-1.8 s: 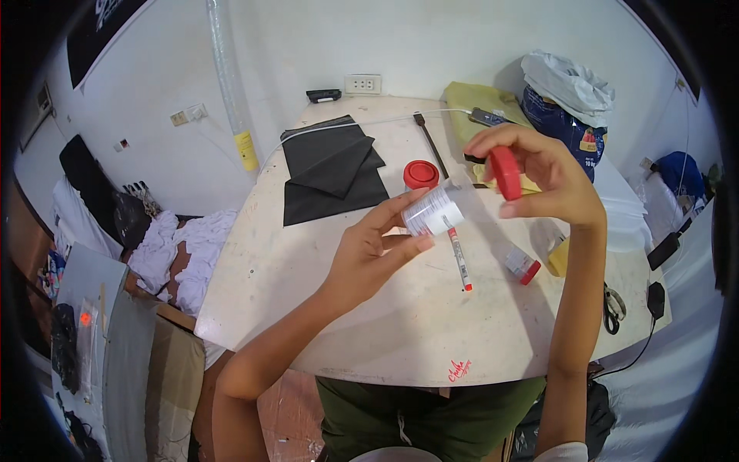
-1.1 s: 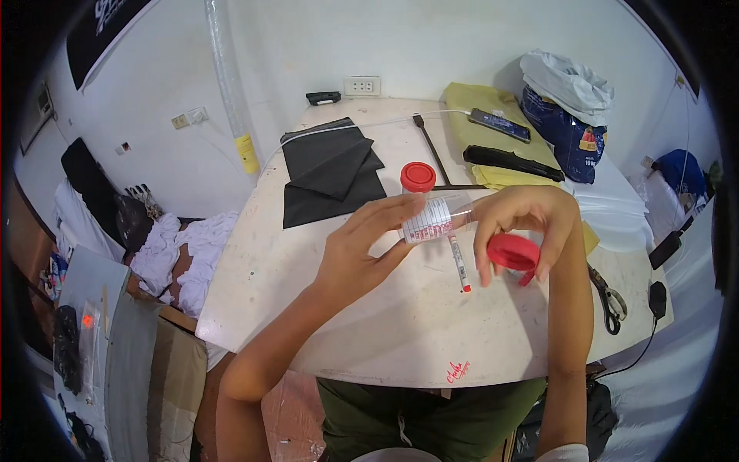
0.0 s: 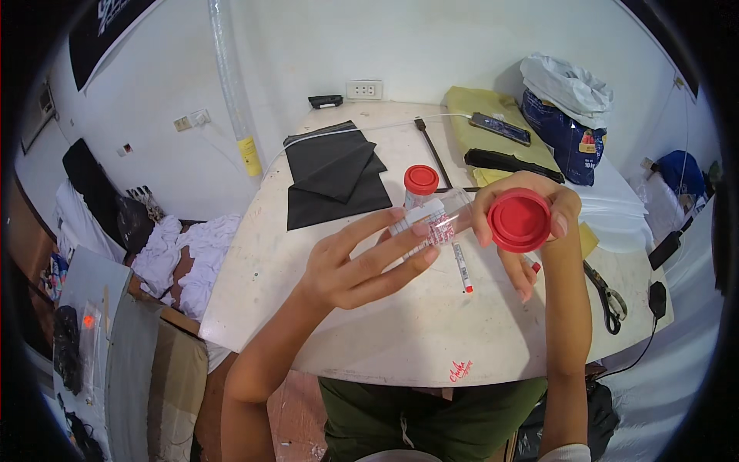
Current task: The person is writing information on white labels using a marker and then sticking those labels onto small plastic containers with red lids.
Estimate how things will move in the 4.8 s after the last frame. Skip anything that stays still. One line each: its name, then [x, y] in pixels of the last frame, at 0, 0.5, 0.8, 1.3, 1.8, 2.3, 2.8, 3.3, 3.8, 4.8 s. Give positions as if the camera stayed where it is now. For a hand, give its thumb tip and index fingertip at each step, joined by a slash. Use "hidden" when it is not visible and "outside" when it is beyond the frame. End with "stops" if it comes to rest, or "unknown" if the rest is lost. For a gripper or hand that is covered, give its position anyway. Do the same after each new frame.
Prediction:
clear plastic specimen container: [435, 223] [437, 215] [431, 210] [437, 218] [435, 225] [435, 215] [435, 219] [434, 222] [458, 200] [442, 218]
red screw lid: [518, 221] [479, 193] [538, 230] [518, 261] [518, 273] [478, 196] [468, 207] [467, 205] [461, 185] [445, 204]
specimen container with red lid: [532, 266] [532, 266] [532, 266] [532, 266] [532, 266] [532, 266] [532, 266] [532, 266] [532, 266] [476, 300]
left hand: [405, 240]/[422, 243] [420, 248]/[414, 197] [397, 232]/[407, 207] [397, 235]/[414, 208] [407, 245]/[414, 207] [417, 249]/[409, 200] [401, 236]/[411, 208] [401, 241]/[405, 213] [413, 244]/[385, 191] [449, 318]/[454, 294]
right hand: [568, 226]/[477, 240] [488, 222]/[468, 168] [546, 249]/[496, 206] [555, 287]/[480, 251] [558, 308]/[489, 271] [481, 230]/[465, 175] [460, 228]/[453, 224] [460, 208]/[447, 196] [463, 198]/[455, 171] [468, 342]/[470, 297]

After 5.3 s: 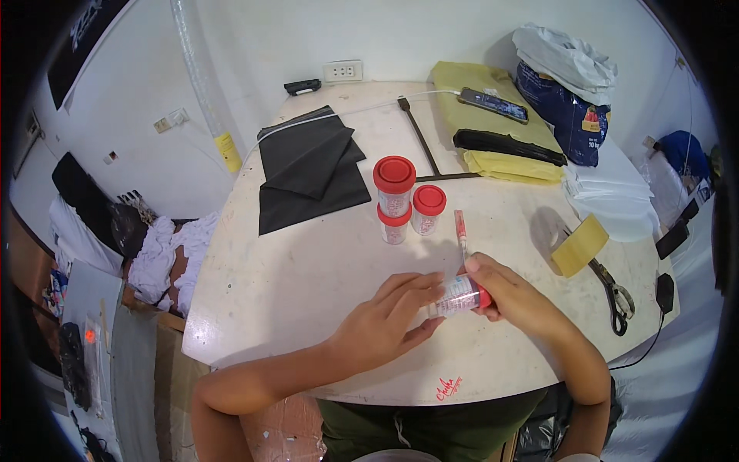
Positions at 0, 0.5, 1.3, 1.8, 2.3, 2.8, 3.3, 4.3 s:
specimen container with red lid: [458, 297] [445, 319] [438, 335] [447, 302] [443, 308] [440, 301] [455, 325] [434, 174]
left hand: [434, 322]/[443, 284] [432, 336]/[425, 306] [421, 311]/[414, 371] [438, 337]/[423, 309] [442, 332]/[424, 295] [437, 316]/[421, 283] [447, 316]/[445, 345] [388, 233]/[362, 182]
right hand: [470, 260]/[459, 288] [455, 294]/[458, 296] [470, 347]/[457, 296] [469, 323]/[455, 274] [464, 328]/[449, 285] [457, 309]/[456, 283] [453, 316]/[463, 290] [439, 182]/[431, 143]

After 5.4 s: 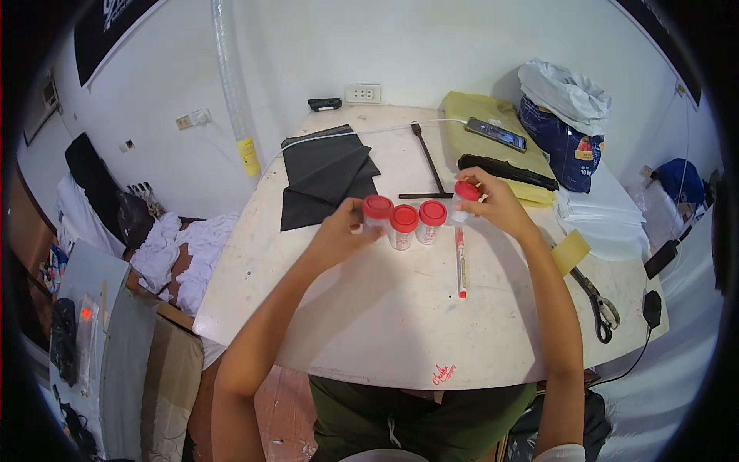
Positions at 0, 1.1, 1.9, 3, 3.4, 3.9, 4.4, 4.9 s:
specimen container with red lid: [376, 216] hidden hidden [414, 222] hidden hidden hidden [386, 225]
specimen container with red lid: [464, 201] [461, 219] [457, 224] [466, 230] stops
left hand: [384, 230]/[370, 205] [418, 226]/[408, 196] [438, 216]/[433, 205] [419, 219]/[419, 182] [412, 224]/[416, 192] [417, 224]/[415, 201] [416, 216]/[412, 190] [395, 217]/[394, 198]
right hand: [459, 206]/[461, 178] [455, 224]/[452, 188] [469, 226]/[455, 197] [450, 231]/[449, 184] [451, 227]/[447, 189] [456, 224]/[451, 190] [461, 224]/[455, 192] [464, 219]/[459, 189]

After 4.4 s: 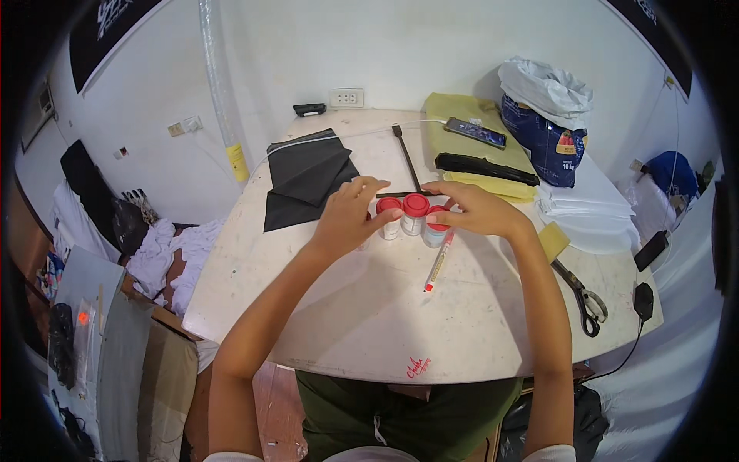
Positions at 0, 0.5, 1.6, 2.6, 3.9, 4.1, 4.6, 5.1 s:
clear plastic specimen container: [413, 218] [413, 218] [408, 221] [390, 117] [367, 130] [350, 144] [339, 171] [349, 168]
red screw lid: [416, 204] [416, 204] [412, 206] [405, 113] [382, 130] [367, 144] [355, 168] [366, 164]
specimen container with red lid: hidden [357, 222] hidden [348, 178] [333, 149] hidden hidden hidden
specimen container with red lid: [389, 218] [389, 218] [391, 212] [332, 174] [318, 160] [335, 109] [362, 108] [358, 100]
specimen container with red lid: [436, 226] [436, 226] [432, 229] [400, 153] [370, 152] [355, 160] [356, 167] [357, 174]
left hand: [390, 214]/[385, 189] [368, 216]/[368, 197] [395, 226]/[392, 194] [332, 179]/[313, 167] [317, 175]/[292, 167] [337, 129]/[328, 107] [361, 123]/[359, 108] [365, 125]/[367, 106]
right hand: [433, 219]/[428, 189] [435, 215]/[431, 186] [414, 224]/[410, 191] [393, 132]/[405, 113] [364, 157]/[379, 131] [351, 167]/[364, 141] [342, 187]/[350, 156] [346, 187]/[359, 156]

